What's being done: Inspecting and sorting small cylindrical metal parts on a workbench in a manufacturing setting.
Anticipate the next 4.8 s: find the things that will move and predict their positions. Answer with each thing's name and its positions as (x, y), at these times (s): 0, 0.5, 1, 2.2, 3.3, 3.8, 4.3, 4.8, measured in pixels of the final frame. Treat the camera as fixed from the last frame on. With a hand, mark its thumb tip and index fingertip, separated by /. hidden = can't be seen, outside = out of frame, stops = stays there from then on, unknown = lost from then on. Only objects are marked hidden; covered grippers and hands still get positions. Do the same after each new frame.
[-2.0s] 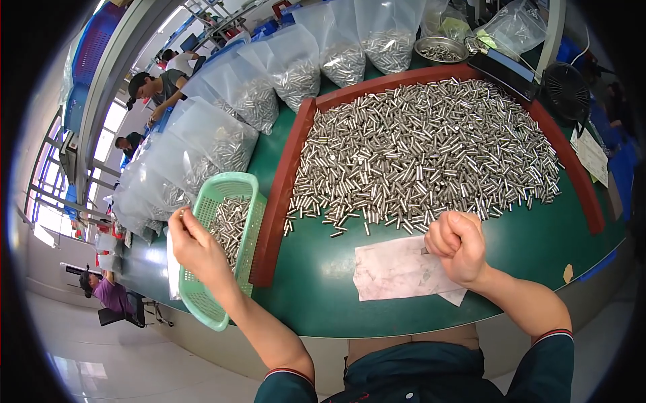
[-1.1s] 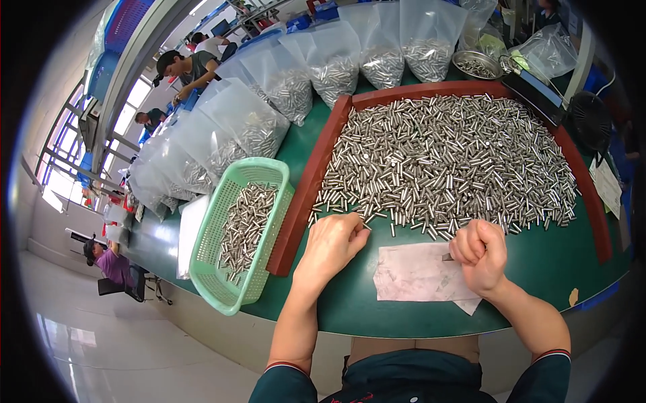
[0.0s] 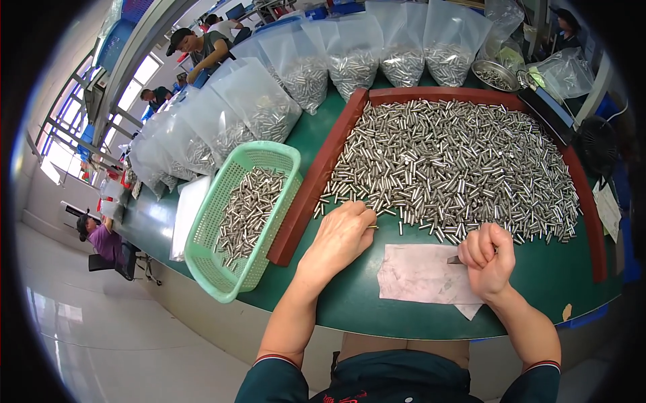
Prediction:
small bunch of steel pins: (372, 227) (429, 258) (431, 259) (430, 262) (431, 262) (428, 258) (428, 259) hidden
left hand: (365, 230)/(365, 224) (420, 261)/(421, 256) (425, 266)/(429, 254) (421, 265)/(423, 259) stops
right hand: (491, 225)/(489, 258) (490, 229)/(489, 261) (484, 225)/(483, 260) (476, 229)/(478, 262) (474, 226)/(476, 260) (476, 225)/(478, 259) (477, 226)/(480, 260) (475, 232)/(476, 265)

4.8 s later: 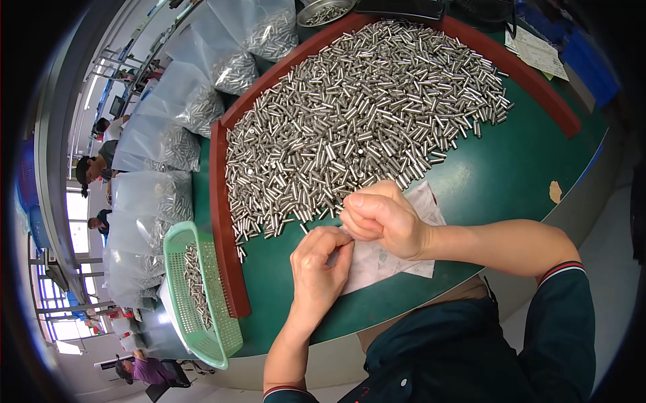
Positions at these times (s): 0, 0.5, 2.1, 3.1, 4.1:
left hand: (344, 243)/(341, 242) (344, 242)/(342, 240) (349, 250)/(347, 249) (343, 250)/(340, 253) (256, 226)/(266, 230)
right hand: (351, 198)/(383, 226) (343, 209)/(375, 233) (362, 189)/(391, 221) (354, 210)/(384, 237) unknown

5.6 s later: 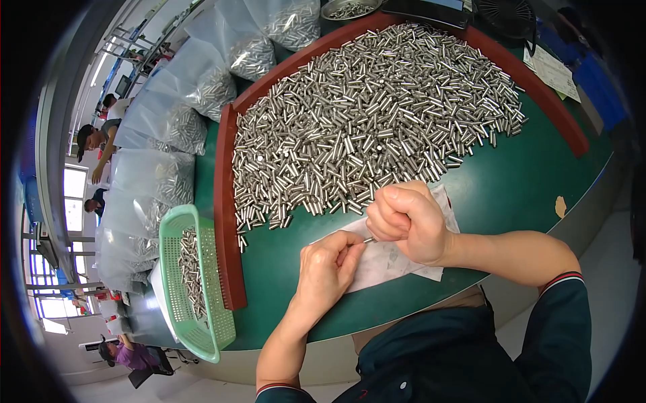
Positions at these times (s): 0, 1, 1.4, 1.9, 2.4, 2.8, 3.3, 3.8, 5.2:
small steel pin: (367, 240) (331, 230) hidden hidden hidden hidden hidden hidden hidden
small steel pin: hidden hidden hidden hidden hidden (347, 237) (360, 238) (360, 238) (306, 220)
left hand: (359, 244)/(355, 243) (327, 235)/(328, 235) (265, 217)/(279, 217) (302, 219)/(303, 212) (292, 220)/(284, 225) (333, 243)/(330, 241) (348, 246)/(346, 244) (348, 244)/(346, 241) (296, 219)/(311, 212)

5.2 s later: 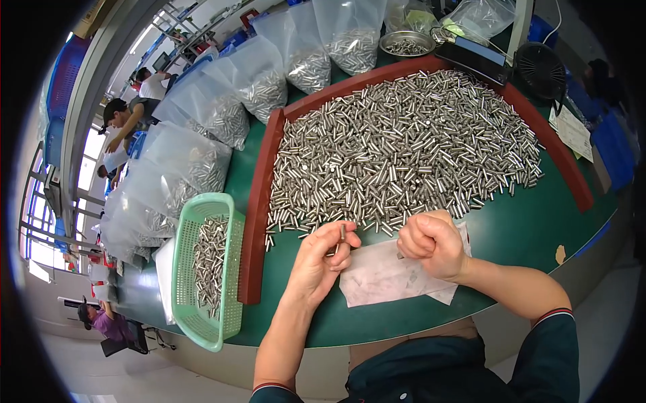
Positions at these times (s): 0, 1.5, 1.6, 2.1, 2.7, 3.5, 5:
left hand: (333, 230)/(348, 226) (380, 264)/(379, 258) (381, 263)/(379, 259) (382, 262)/(379, 259) (382, 263)/(379, 259) (319, 224)/(325, 235) (386, 266)/(383, 265)

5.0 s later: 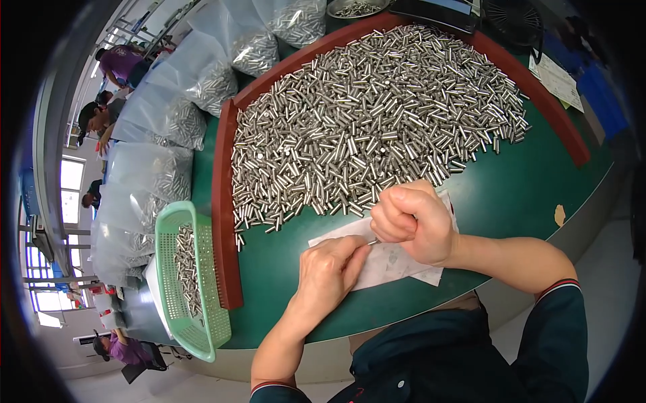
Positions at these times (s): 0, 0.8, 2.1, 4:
left hand: (362, 250)/(358, 248) (364, 250)/(359, 248) (232, 214)/(253, 225) (293, 219)/(298, 213)

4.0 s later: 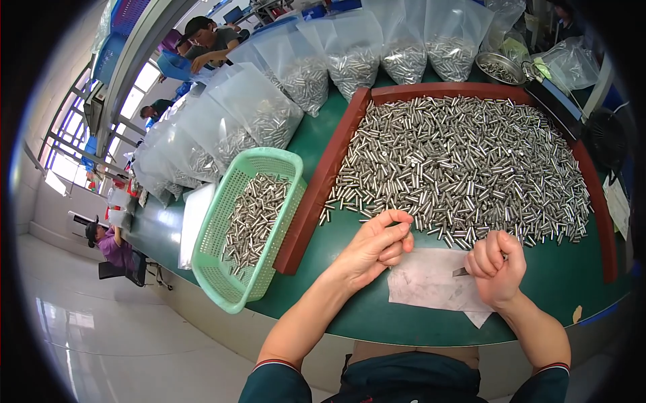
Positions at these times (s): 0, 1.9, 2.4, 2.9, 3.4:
small steel pin: hidden (396, 244) (417, 237) hidden hidden
left hand: (401, 224)/(407, 221) (417, 251)/(412, 244) (412, 237)/(414, 240) (352, 196)/(357, 216) (361, 224)/(354, 222)

